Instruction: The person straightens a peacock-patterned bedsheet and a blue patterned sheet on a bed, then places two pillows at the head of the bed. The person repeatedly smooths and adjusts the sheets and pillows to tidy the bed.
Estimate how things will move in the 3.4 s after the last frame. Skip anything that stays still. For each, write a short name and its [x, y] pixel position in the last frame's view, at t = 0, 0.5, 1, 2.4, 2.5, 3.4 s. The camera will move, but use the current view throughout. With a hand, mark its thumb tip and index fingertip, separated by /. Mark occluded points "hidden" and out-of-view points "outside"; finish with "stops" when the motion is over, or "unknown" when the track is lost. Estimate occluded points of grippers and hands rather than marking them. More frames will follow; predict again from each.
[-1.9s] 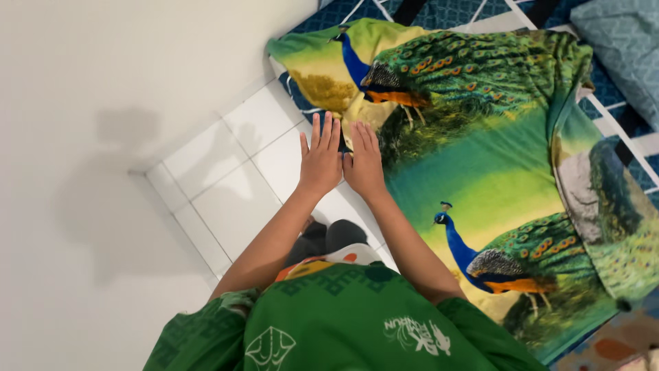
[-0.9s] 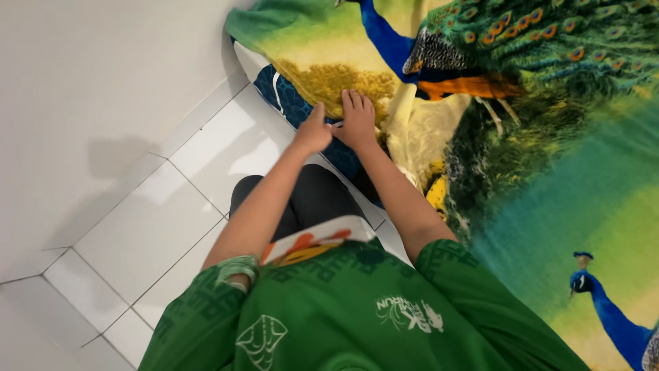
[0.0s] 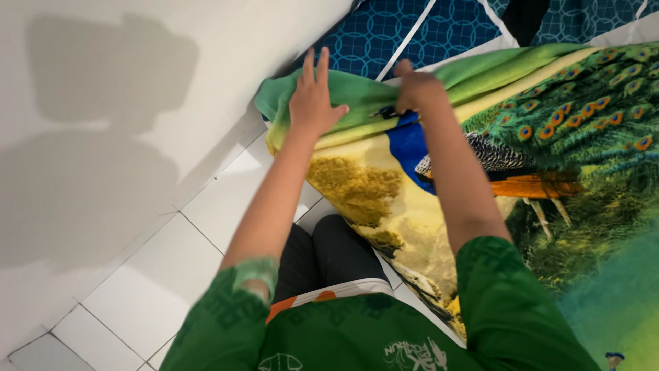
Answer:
peacock-patterned sheet: [515, 185] [517, 173] [568, 203] [645, 190] [651, 198] outside
left hand: [339, 102]/[328, 61] [267, 102]/[262, 75] [390, 129]/[405, 97] [574, 25]/outside [565, 50]/[567, 17] outside
right hand: [409, 106]/[407, 74] [341, 46]/[331, 15] [478, 65]/[480, 51] [580, 73]/[609, 58] [571, 77]/[595, 63] [527, 90]/[534, 91]

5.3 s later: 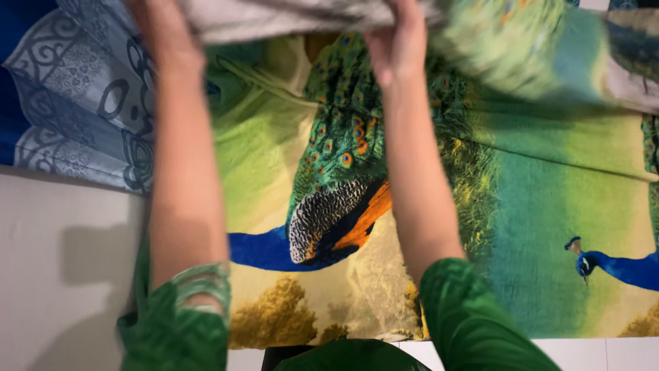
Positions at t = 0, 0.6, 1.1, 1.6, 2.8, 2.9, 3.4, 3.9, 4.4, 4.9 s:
peacock-patterned sheet: [453, 165] [423, 163] [388, 155] hidden [431, 170] stops
left hand: outside [218, 113]/[179, 107] [243, 135]/[228, 111] [245, 144]/[242, 121] [217, 148]/[181, 134] [230, 155]/[197, 137] [332, 228]/[322, 198] [416, 325]/[423, 294] [452, 284]/[451, 249] [539, 207]/[542, 179]

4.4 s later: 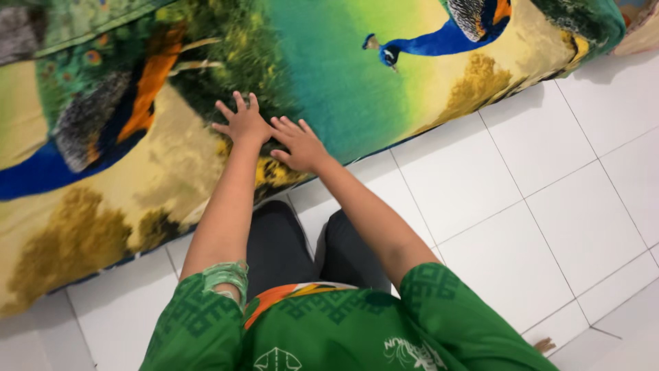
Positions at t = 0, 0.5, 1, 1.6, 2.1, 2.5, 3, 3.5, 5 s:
peacock-patterned sheet: [268, 88] [268, 88] [268, 88] [268, 88] [314, 75] [323, 66] [331, 49] [343, 35] [469, 18]
left hand: [270, 128]/[251, 94] [331, 28]/[319, 0] outside outside outside outside outside outside [526, 5]/outside
right hand: [275, 153]/[269, 125] [333, 20]/outside outside outside outside outside outside outside [528, 24]/outside

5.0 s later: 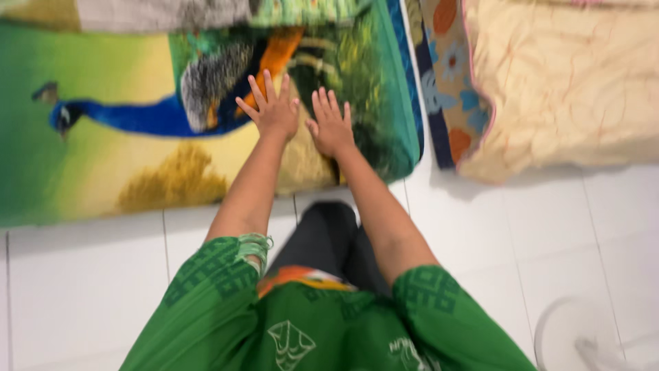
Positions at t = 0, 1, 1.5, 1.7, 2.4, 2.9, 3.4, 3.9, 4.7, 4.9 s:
peacock-patterned sheet: [196, 98] [168, 25] [236, 36] [245, 15] outside outside outside [255, 30] [364, 88] [364, 96]
left hand: [295, 100]/[285, 75] [298, 49]/[287, 27] [308, 16]/[304, 11] outside outside outside [276, 10]/[268, 18] [364, 85]/[354, 89] [403, 139]/[394, 120] [393, 134]/[389, 129]
right hand: [308, 122]/[316, 94] [296, 46]/[302, 45] outside outside outside outside outside [347, 36]/[337, 24] [382, 92]/[370, 71] [396, 92]/[381, 77]

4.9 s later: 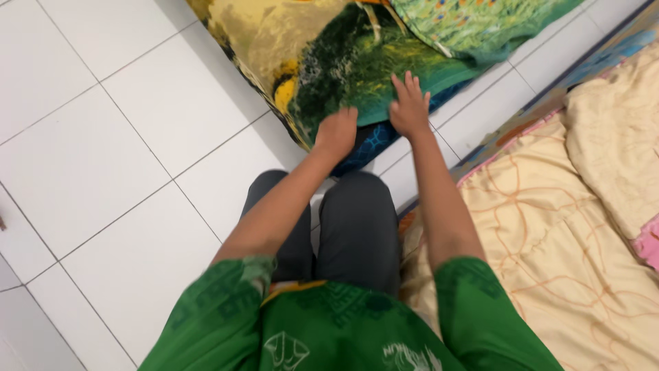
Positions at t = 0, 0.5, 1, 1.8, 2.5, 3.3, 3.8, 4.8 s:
peacock-patterned sheet: [350, 52] [351, 40] outside outside stops
left hand: [352, 128]/[353, 121] [363, 179]/[353, 176] [355, 114]/[358, 76] outside outside outside outside outside
right hand: [394, 108]/[395, 81] [386, 146]/[384, 145] [371, 111]/[360, 89] outside outside outside outside outside

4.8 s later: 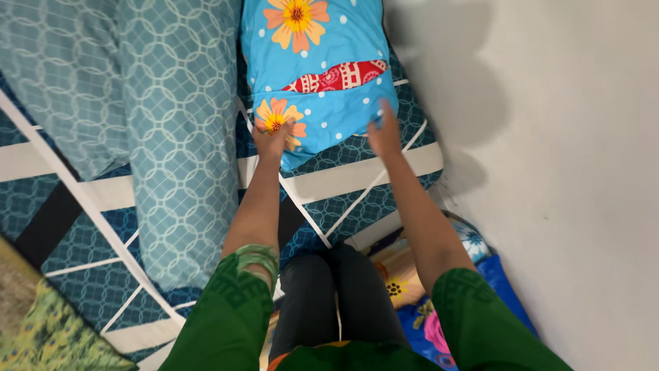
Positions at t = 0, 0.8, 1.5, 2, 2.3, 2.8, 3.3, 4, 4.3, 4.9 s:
bright blue flowered pillow: [317, 67] [332, 122] [325, 119] [331, 120] [325, 117] [325, 117] [325, 117] [280, 10] outside outside
pale teal patterned bolster: [183, 129] [183, 129] [183, 129] [183, 129] [191, 115] [65, 159] outside stops
pale teal patterned pillow: [64, 77] [64, 77] [64, 77] [64, 77] [64, 77] [64, 77] [64, 77] [64, 77] [64, 77] [85, 56]
left hand: [290, 125]/[264, 123] [350, 219]/[352, 181] [255, 92]/[246, 87] [258, 140]/[251, 123] [210, 134]/[176, 142] [145, 216]/[108, 221] [235, 158]/[187, 137] [188, 16]/[183, 3] outside [116, 79]/[128, 79]
right hand: [368, 119]/[381, 97] [371, 180]/[365, 180] [414, 108]/[405, 101] [385, 133]/[396, 123] [257, 103]/[261, 101] [139, 152]/[142, 143] [348, 103]/[360, 87] outside outside [246, 46]/[242, 57]

